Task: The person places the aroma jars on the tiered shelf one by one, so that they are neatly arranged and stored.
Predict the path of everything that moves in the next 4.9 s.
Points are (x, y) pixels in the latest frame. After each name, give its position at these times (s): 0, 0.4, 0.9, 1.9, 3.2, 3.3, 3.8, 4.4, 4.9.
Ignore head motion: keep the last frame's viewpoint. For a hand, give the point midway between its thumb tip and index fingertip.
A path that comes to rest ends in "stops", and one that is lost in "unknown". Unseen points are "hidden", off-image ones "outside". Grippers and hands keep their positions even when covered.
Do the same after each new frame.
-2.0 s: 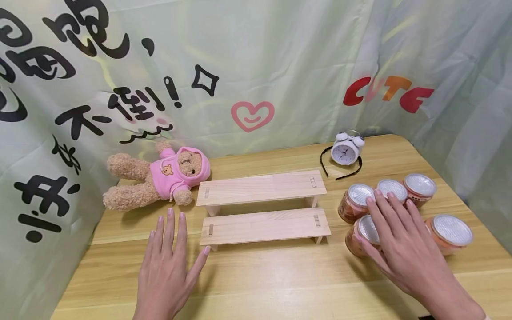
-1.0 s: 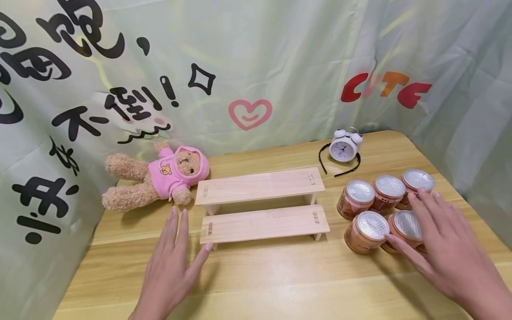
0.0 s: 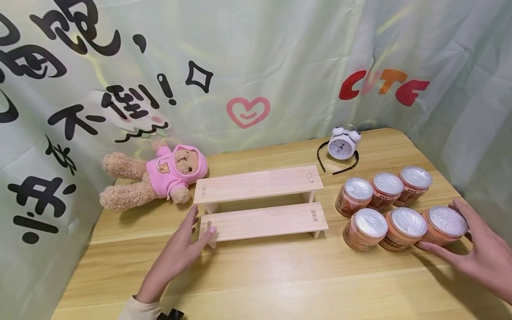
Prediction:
peach aroma jar with silver lid: (442, 227) (442, 227) (455, 223) (368, 160) (220, 174) stops
left hand: (207, 215) (214, 217) (216, 219) stops
right hand: (443, 224) (436, 232) (454, 224) (369, 164) (220, 176) (219, 176) (233, 170) (293, 165) (353, 176)

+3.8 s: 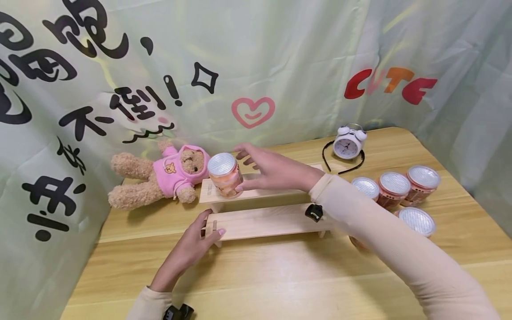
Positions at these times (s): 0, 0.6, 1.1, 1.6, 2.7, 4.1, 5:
peach aroma jar with silver lid: (415, 224) (415, 224) (415, 224) (415, 224) (411, 228) (394, 173) (286, 166)
right hand: (238, 169) (298, 165) (358, 175) (403, 200) (411, 228) (396, 177) (285, 170)

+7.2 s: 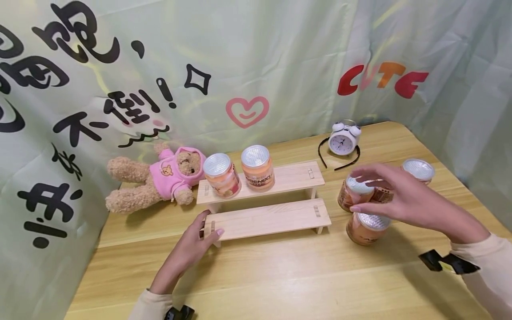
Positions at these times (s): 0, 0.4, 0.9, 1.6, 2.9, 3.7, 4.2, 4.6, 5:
peach aroma jar with silver lid: (368, 225) (368, 225) (368, 223) (368, 224) (331, 174) (295, 161) stops
right hand: (358, 194) (379, 213) (375, 224) (370, 226) (333, 181) (297, 164) (297, 162) (334, 162) (400, 163)

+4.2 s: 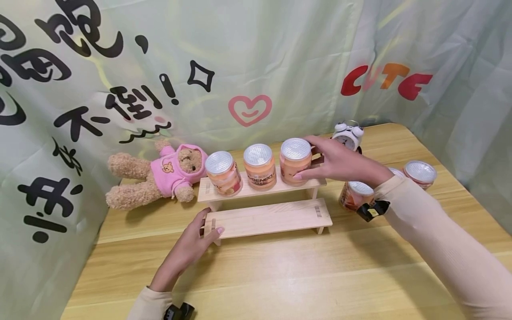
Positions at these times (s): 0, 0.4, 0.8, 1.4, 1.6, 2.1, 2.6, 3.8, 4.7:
peach aroma jar with silver lid: (418, 175) (418, 175) (418, 175) (418, 175) (417, 179) (421, 188) (421, 211) (307, 216) (239, 214)
right hand: (299, 161) (337, 162) (403, 164) (423, 173) (419, 178) (425, 188) (428, 211) (308, 221) (241, 218)

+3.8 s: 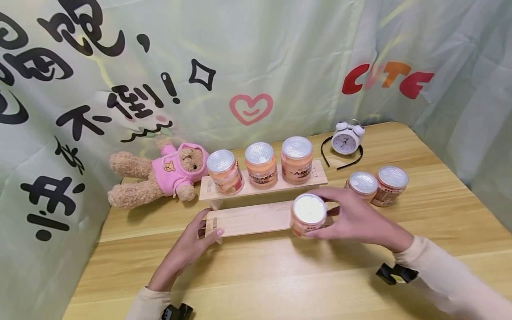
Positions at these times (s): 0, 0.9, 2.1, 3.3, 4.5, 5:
peach aroma jar with silver lid: (308, 214) (241, 213) (236, 216) stops
peach aroma jar with silver lid: (389, 185) (389, 185) (389, 185) (389, 185) (396, 199) (395, 209)
right hand: (309, 219) (242, 216) (282, 215) (403, 180) (404, 198) (404, 210)

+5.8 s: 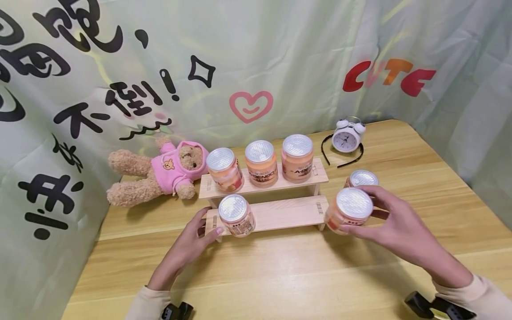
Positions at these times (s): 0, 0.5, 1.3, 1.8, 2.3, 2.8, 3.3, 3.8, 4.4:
peach aroma jar with silver lid: (349, 210) (305, 215) (271, 210) stops
peach aroma jar with silver lid: (362, 180) (362, 180) (362, 180) (362, 180) (362, 180) (362, 180) (361, 188) (361, 189) (365, 194)
right hand: (353, 211) (307, 217) (275, 212) (285, 211) (332, 207) (371, 187) (366, 186) (365, 187) (367, 193)

